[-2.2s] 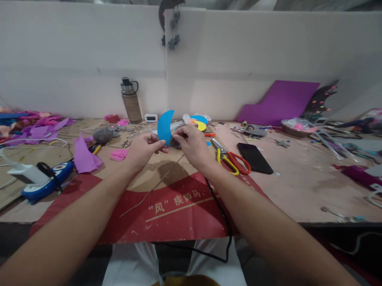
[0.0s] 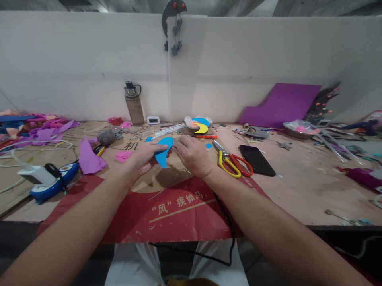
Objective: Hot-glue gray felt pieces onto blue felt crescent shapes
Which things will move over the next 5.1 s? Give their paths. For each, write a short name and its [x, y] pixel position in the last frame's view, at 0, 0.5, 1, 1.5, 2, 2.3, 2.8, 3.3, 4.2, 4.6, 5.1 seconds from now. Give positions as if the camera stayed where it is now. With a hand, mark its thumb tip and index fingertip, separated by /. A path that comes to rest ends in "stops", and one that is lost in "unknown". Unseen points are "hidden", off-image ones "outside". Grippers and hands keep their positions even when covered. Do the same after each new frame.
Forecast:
blue crescent partly wrapped in gray: [166, 145] [164, 142] [160, 136] [148, 129] [145, 128] [145, 130] [148, 133] [149, 134] [153, 135] stops
blue hot glue gun: [193, 150] [193, 150] [193, 150] [193, 150] [192, 136] [190, 126] [177, 136] [175, 138] [180, 134] stops
gray yarn strand: hidden hidden [168, 165] [165, 151] [163, 155] [162, 155] [161, 158] stops
left hand: [170, 146]/[168, 146] [168, 149]/[167, 148] [166, 142]/[163, 143] [155, 133]/[151, 136] [153, 134]/[149, 136] [153, 136]/[149, 137] [154, 139]/[152, 141] [155, 139]/[153, 143] [157, 143]/[157, 147] stops
right hand: [173, 148]/[174, 149] [172, 148]/[171, 151] [173, 149]/[170, 150] [191, 139]/[195, 147] unknown

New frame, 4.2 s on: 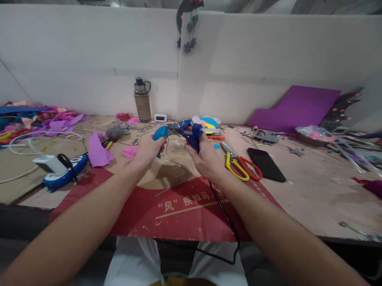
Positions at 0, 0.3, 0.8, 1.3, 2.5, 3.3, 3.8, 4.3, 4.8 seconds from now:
blue crescent partly wrapped in gray: [162, 132] [162, 132] [162, 132] [161, 130] [164, 132] [165, 128] [164, 132] [171, 137] [171, 139]
blue hot glue gun: [192, 132] [193, 132] [194, 131] [192, 133] [201, 128] [205, 156] stops
gray yarn strand: [169, 156] [169, 157] [169, 157] [168, 156] [168, 158] [172, 153] [173, 142] [178, 143] hidden
left hand: [165, 139]/[165, 144] [165, 139]/[164, 143] [165, 140]/[164, 144] [165, 139]/[163, 142] [167, 141]/[165, 143] [169, 135]/[167, 139] [168, 139]/[166, 141] [174, 145]/[172, 148] [174, 147]/[172, 147]
right hand: [187, 144]/[186, 129] [187, 145]/[186, 131] [188, 144]/[187, 129] [186, 145]/[184, 131] [193, 138]/[194, 131] [174, 142]/[180, 137] [178, 141]/[173, 144] [182, 135]/[179, 140] [179, 138]/[178, 143]

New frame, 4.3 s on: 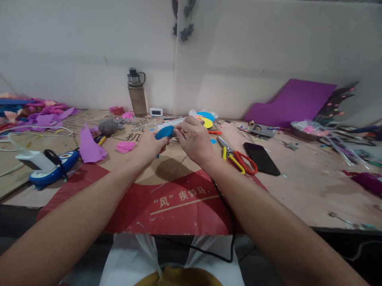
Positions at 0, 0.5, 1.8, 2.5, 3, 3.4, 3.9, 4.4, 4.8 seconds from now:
blue crescent partly wrapped in gray: [167, 132] [166, 133] [170, 135] [169, 135] [172, 135] [173, 136] [174, 136] [176, 137] [174, 134]
gray yarn strand: [174, 138] hidden hidden hidden [183, 130] [183, 132] [183, 133] [187, 142] [191, 150]
left hand: [169, 139]/[167, 143] [170, 142]/[167, 142] [174, 143]/[172, 144] [173, 144]/[171, 144] [173, 143]/[167, 145] stops
right hand: [177, 129]/[175, 134] [174, 132]/[173, 138] [178, 128]/[180, 133] [175, 130]/[179, 135] [187, 131]/[185, 134] [182, 128]/[183, 133] [181, 129]/[185, 136] [184, 134]/[187, 137] [182, 128]/[184, 137]

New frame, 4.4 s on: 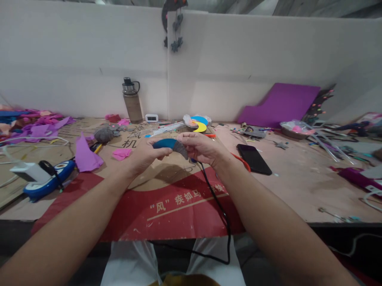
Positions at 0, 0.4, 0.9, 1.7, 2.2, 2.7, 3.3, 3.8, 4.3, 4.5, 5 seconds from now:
blue crescent partly wrapped in gray: [170, 143] [168, 141] [167, 144] [164, 143] [166, 144] [167, 145] [157, 137] [154, 131] [152, 131] [151, 131] [149, 131]
blue hot glue gun: [193, 159] [193, 159] [193, 159] [193, 159] hidden hidden hidden [189, 149] [189, 145] [189, 144] [193, 122]
gray yarn strand: [181, 148] [184, 155] [189, 166] hidden hidden [189, 167] [168, 147] [159, 156] stops
left hand: [172, 150]/[166, 153] [170, 148]/[164, 150] [170, 153]/[163, 156] [170, 148]/[167, 151] [173, 150]/[168, 153] [173, 152]/[168, 154] [162, 141]/[157, 141] [159, 133]/[156, 135] [160, 135]/[156, 135] [158, 134]/[155, 136] [156, 134]/[153, 137]
right hand: [177, 140]/[181, 142] [175, 135]/[178, 142] [173, 143]/[178, 147] [172, 143]/[174, 147] [174, 140]/[175, 144] [174, 145]/[178, 146] [169, 149]/[171, 156] [194, 152]/[199, 158] unknown

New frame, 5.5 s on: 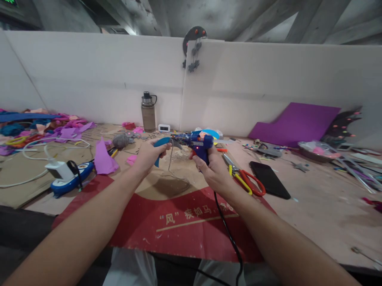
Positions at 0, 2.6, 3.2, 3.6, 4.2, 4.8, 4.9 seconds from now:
blue crescent partly wrapped in gray: [165, 141] [172, 151] [176, 151] [180, 155] [181, 158] [181, 157] [182, 155]
blue hot glue gun: [200, 145] [205, 158] hidden hidden hidden hidden hidden
gray yarn strand: [169, 167] [179, 169] [186, 158] [191, 151] [198, 176] [201, 180] [202, 180]
left hand: [171, 144]/[168, 148] [177, 152]/[178, 148] [183, 155]/[177, 158] [186, 161]/[181, 161] [187, 163]/[186, 162] [187, 161]/[186, 157] [186, 161]/[182, 147]
right hand: [194, 155]/[194, 145] [205, 153]/[211, 158] [191, 155]/[191, 155] [195, 150]/[194, 153] [189, 155]/[191, 160] stops

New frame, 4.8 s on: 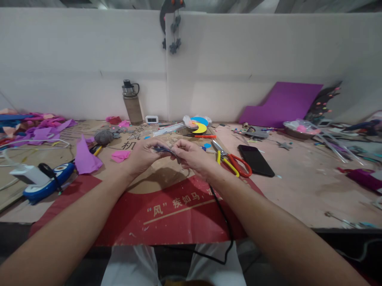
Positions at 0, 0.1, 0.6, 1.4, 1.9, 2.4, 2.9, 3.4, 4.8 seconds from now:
blue crescent partly wrapped in gray: [165, 149] [166, 147] [169, 139] [163, 133] [134, 116] [126, 114] [135, 121] [143, 124] [146, 121]
blue hot glue gun: hidden hidden hidden hidden hidden [193, 152] [198, 144] [189, 133] [182, 138]
gray yarn strand: [186, 170] [187, 170] hidden hidden [141, 151] [147, 174] [150, 174] [151, 168] [152, 166]
left hand: [171, 153]/[170, 148] [171, 152]/[166, 139] [170, 142]/[169, 147] [165, 148]/[165, 143] [140, 131]/[137, 127] [140, 130]/[134, 128] [147, 135]/[141, 135] [154, 139]/[148, 138] [154, 136]/[152, 137]
right hand: [170, 147]/[175, 151] [172, 147]/[177, 151] [175, 147]/[177, 150] [177, 148]/[176, 146] [172, 159]/[171, 163] [194, 148]/[198, 155] [196, 152]/[197, 151] [181, 147]/[180, 138] [177, 152]/[175, 142]

